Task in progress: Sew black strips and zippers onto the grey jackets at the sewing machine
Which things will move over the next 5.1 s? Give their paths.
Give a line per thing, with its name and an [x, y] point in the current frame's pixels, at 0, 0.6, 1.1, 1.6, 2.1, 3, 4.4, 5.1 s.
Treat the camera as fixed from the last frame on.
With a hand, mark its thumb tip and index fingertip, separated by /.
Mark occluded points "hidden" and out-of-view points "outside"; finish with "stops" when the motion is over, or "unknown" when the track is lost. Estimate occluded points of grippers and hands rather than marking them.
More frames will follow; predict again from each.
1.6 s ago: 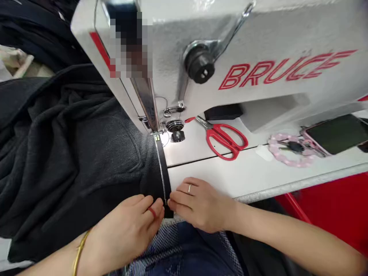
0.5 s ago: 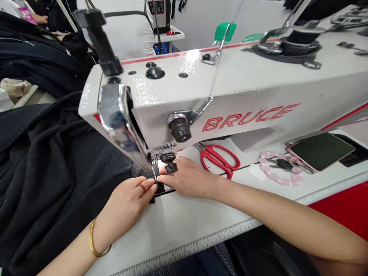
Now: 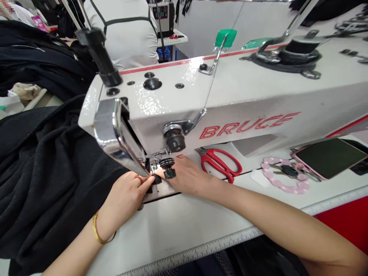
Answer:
grey zip jacket with black hem: [55, 172] [34, 177] [16, 189] outside outside outside outside outside
left hand: [142, 182]/[153, 177] [141, 173]/[150, 171] [132, 183]/[132, 171] outside outside outside/[134, 275] outside/[129, 253] outside
right hand: [164, 173]/[166, 177] [166, 159]/[174, 172] [165, 167]/[170, 176] outside outside outside [138, 254]/[142, 255] [140, 269]/[142, 264]

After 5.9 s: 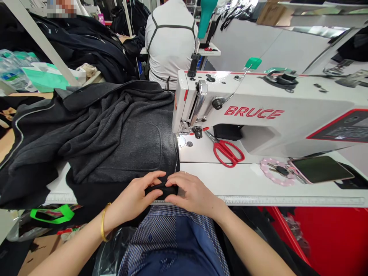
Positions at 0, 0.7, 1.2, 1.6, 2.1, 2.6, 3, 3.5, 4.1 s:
grey zip jacket with black hem: [106, 136] [106, 137] [110, 135] [107, 134] [108, 139] [118, 137] [121, 136] [119, 134] [109, 137]
left hand: [160, 190]/[165, 174] [158, 189]/[162, 180] [154, 190]/[157, 190] [134, 183]/[126, 193] [173, 190]/[174, 174] [168, 194]/[177, 190] [163, 214]/[174, 213] [163, 214]/[170, 207] [143, 214]/[151, 211]
right hand: [167, 196]/[166, 188] [174, 183]/[177, 185] [179, 179]/[183, 174] [179, 177]/[183, 170] [181, 182]/[183, 174] [186, 197]/[184, 185] [188, 222]/[186, 215] [184, 220]/[188, 227] [187, 222]/[188, 221]

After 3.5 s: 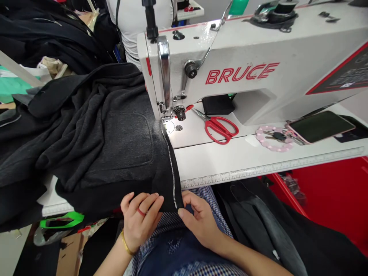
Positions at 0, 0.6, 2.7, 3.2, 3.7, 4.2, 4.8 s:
grey zip jacket with black hem: [89, 134] [79, 141] [77, 150] [77, 145] [69, 147] [69, 148] [66, 151]
left hand: [159, 205]/[163, 198] [139, 210]/[146, 206] unknown
right hand: [179, 209]/[184, 214] [183, 209]/[185, 207] [180, 205]/[182, 209] [176, 209]/[183, 216] [177, 208]/[179, 205] [174, 204]/[174, 204] [174, 205]/[171, 207]

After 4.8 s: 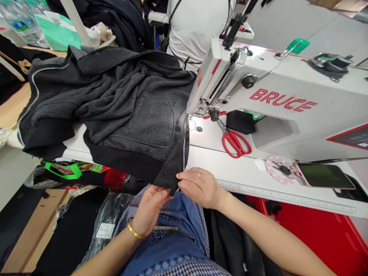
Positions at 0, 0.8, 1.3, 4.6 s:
grey zip jacket with black hem: [114, 107] [111, 108] [112, 109] outside
left hand: [168, 191]/[168, 190] [163, 184]/[167, 180] [165, 189]/[171, 187] unknown
right hand: [182, 186]/[180, 186] [181, 177]/[177, 179] [177, 183]/[172, 181] [7, 6]/[40, 36]

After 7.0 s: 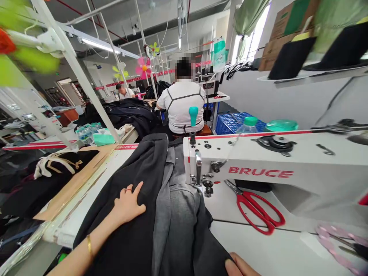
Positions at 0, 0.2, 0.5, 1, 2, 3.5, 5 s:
grey zip jacket with black hem: [158, 215] [157, 215] [150, 209] [128, 212] [123, 209] [126, 203] [126, 207]
left hand: [142, 204]/[142, 182] [145, 190]/[146, 174] [146, 168]/[148, 158] [77, 249]/[82, 255] [124, 275]/[130, 262] outside/[141, 263] outside

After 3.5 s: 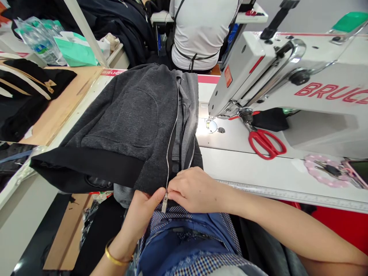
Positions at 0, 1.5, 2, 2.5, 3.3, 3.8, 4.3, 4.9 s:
grey zip jacket with black hem: [141, 129] [141, 133] [143, 133] [153, 133] [153, 136] stops
left hand: [164, 187]/[163, 176] [134, 204]/[129, 197] [97, 158]/[106, 146] [63, 170]/[72, 152] [102, 163]/[100, 151] [134, 195]/[143, 195] [134, 185]/[140, 177] [150, 195]/[154, 201]
right hand: [168, 193]/[176, 196] [187, 118]/[186, 114] [177, 187]/[186, 170] [232, 180]/[214, 171] [196, 159]/[196, 142] [192, 209]/[184, 204] [203, 188]/[188, 200] [184, 196]/[177, 203]

